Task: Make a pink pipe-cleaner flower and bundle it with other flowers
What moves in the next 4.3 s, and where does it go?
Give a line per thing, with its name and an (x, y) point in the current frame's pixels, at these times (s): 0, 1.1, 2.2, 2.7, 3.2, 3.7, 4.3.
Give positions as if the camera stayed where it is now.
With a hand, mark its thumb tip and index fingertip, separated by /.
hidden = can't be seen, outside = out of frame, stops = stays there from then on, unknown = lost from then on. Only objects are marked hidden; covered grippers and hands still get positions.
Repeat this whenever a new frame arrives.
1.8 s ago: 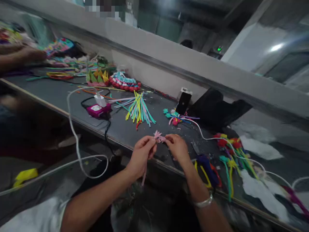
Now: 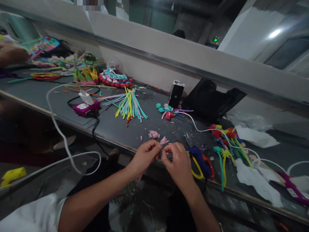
pink pipe-cleaner flower with stem: (163, 142) (166, 148) (167, 150) (167, 149) (167, 148) (168, 149) (164, 144)
blue hot glue gun: (200, 160) (200, 160) (200, 160) (200, 160) (200, 160) (200, 160) (199, 154)
left hand: (164, 145)/(161, 152) (166, 151)/(165, 157) (166, 154)/(165, 159) (166, 153)/(164, 158) (166, 152)/(165, 158) (167, 153)/(166, 159) (163, 148)/(165, 152)
right hand: (165, 151)/(165, 154) (172, 151)/(171, 153) (173, 152)/(172, 155) (175, 150)/(173, 151) (174, 152)/(172, 147) (175, 151)/(173, 154) (195, 149)/(199, 144)

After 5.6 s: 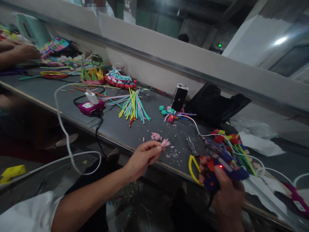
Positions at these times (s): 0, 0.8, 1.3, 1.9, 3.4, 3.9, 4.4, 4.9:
pink pipe-cleaner flower with stem: (165, 144) (166, 146) (167, 147) (167, 148) (163, 143) (156, 137) (152, 136) (150, 136)
blue hot glue gun: (224, 166) (192, 177) (191, 177) (191, 176) (202, 168) (203, 160) (195, 164) (204, 169)
left hand: (162, 146)/(165, 150) (164, 148)/(166, 152) (165, 149)/(167, 154) (165, 150)/(167, 154) (161, 146)/(163, 151) (156, 141)/(157, 144) (151, 139)/(151, 143) (149, 140)/(151, 143)
right hand: (214, 166)/(207, 163) (182, 183)/(183, 182) (180, 179)/(185, 185) (180, 178)/(187, 186) (189, 168)/(197, 166) (196, 162)/(204, 161) (194, 148)/(199, 147) (163, 139)/(162, 142)

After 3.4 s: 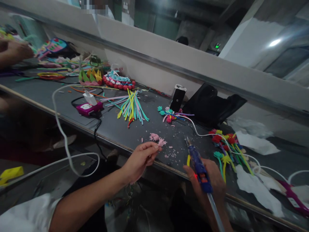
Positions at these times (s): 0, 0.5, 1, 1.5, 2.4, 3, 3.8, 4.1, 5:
pink pipe-cleaner flower with stem: (161, 143) (154, 137) (150, 136) (148, 136) (155, 138) (168, 146) (171, 153) (171, 155) (171, 156)
blue hot glue gun: (199, 168) (201, 160) (192, 163) (206, 171) stops
left hand: (160, 146)/(161, 151) (155, 141)/(155, 144) (149, 140)/(150, 143) (147, 140)/(149, 144) (154, 142)/(156, 145) (167, 149)/(164, 156) (168, 155)/(167, 160) (168, 157)/(169, 161) (168, 158)/(168, 162)
right hand: (187, 168)/(195, 166) (194, 162)/(202, 161) (192, 148)/(197, 147) (162, 139)/(160, 143) (168, 145)/(167, 148) (169, 157)/(169, 159) (179, 157)/(177, 160) stops

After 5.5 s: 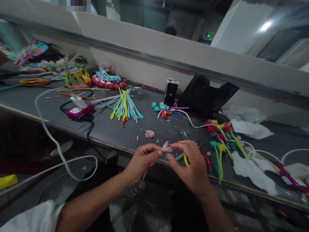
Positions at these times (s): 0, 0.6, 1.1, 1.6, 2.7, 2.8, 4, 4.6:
left hand: (163, 152)/(164, 154) (165, 155)/(164, 157) (165, 155)/(164, 158) (162, 151)/(163, 154) (162, 155)/(162, 159) (163, 154)/(163, 158) (163, 154)/(165, 160) (165, 155)/(165, 157)
right hand: (171, 154)/(172, 148) (173, 153)/(171, 155) (173, 153)/(172, 156) (172, 153)/(171, 150) (172, 154)/(172, 156) (174, 154)/(173, 151) (172, 156)/(171, 155) (177, 160)/(176, 154)

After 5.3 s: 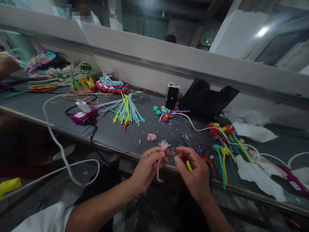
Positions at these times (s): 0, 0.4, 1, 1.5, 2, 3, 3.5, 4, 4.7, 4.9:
pink pipe-cleaner flower with stem: (164, 146) (170, 150) (174, 154) (172, 150) (166, 143) (164, 142) (166, 145) (166, 148) stops
blue hot glue gun: (202, 157) (202, 157) (202, 157) (202, 157) (198, 157) (215, 163) (203, 169) (190, 174) stops
left hand: (166, 153)/(170, 153) (172, 155)/(174, 157) (171, 155)/(171, 163) (171, 153)/(168, 156) (166, 147)/(164, 149) (164, 148)/(161, 150) (163, 149)/(161, 152) (162, 152)/(161, 155) stops
right hand: (178, 158)/(177, 151) (176, 158)/(176, 152) (174, 159)/(174, 152) (185, 157)/(185, 150) (197, 161)/(203, 151) (221, 182)/(202, 166) (193, 173)/(191, 170) (182, 183)/(181, 182) (181, 181)/(184, 187) (180, 181)/(186, 188)

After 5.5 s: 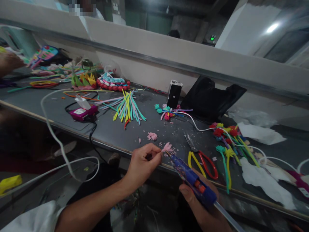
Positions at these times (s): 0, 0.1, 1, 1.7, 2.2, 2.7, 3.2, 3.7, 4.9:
pink pipe-cleaner flower with stem: (167, 148) (167, 148) (165, 147) (159, 141) (149, 136) (145, 136) (146, 137) (161, 142) (166, 149)
blue hot glue gun: (194, 181) (194, 181) (208, 185) (202, 162) (198, 164) (196, 169) stops
left hand: (162, 154)/(161, 157) (162, 154)/(161, 157) (162, 152)/(160, 155) (157, 146)/(154, 149) (148, 141)/(145, 143) (144, 141)/(143, 144) (146, 141)/(145, 144) (161, 147)/(159, 148) (163, 153)/(163, 155)
right hand: (181, 185)/(184, 189) (181, 185)/(185, 189) (194, 191)/(190, 181) (197, 168)/(203, 159) (201, 170)/(204, 162) (157, 142)/(159, 141) (158, 139)/(157, 141) (162, 155)/(159, 156) (173, 154)/(171, 155)

